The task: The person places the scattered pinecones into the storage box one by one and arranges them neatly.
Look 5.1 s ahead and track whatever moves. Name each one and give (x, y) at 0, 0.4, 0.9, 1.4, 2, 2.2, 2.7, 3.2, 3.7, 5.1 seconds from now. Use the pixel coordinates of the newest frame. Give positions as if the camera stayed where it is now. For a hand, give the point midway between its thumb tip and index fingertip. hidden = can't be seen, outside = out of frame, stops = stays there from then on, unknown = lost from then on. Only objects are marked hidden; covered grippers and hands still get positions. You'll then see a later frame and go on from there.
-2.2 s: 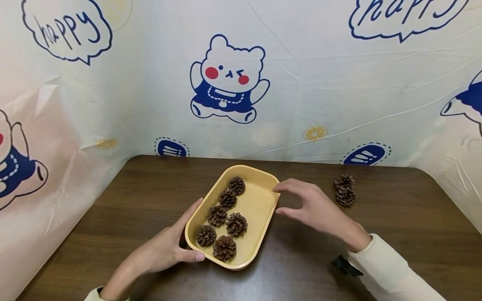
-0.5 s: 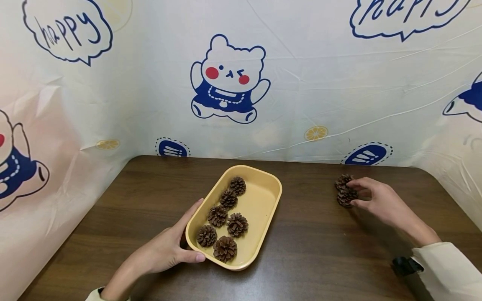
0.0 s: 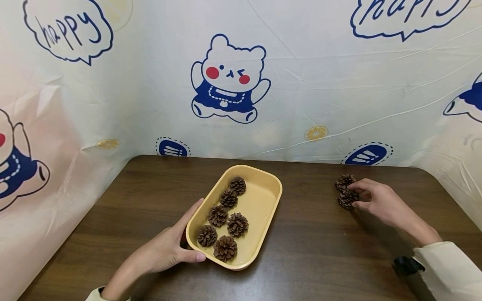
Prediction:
brown pinecone: (348, 199) (347, 199) (345, 200) (339, 198) (316, 190) (304, 190) (276, 190) (256, 194) (249, 199) (247, 207)
right hand: (343, 196) (344, 198) (339, 199) (333, 195) (310, 189) (299, 187) (271, 186) (250, 191) (241, 197) (239, 205)

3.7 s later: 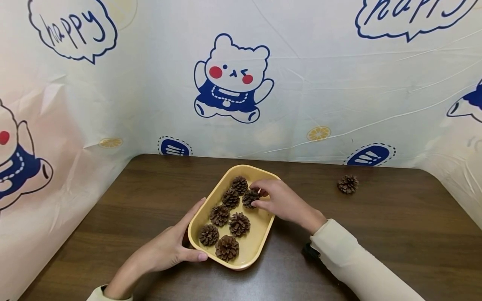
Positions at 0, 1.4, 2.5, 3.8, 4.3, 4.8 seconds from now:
right hand: (243, 196) (241, 205) (240, 205) (255, 192) (282, 181) (321, 174)

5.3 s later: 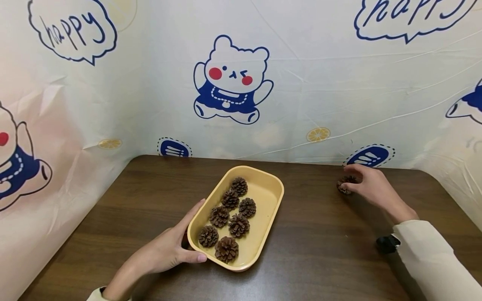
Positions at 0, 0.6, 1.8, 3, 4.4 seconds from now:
brown pinecone: (347, 184) (347, 185) (335, 181) (285, 179) (257, 188)
right hand: (337, 177) (340, 181) (328, 180) (278, 178) (249, 186)

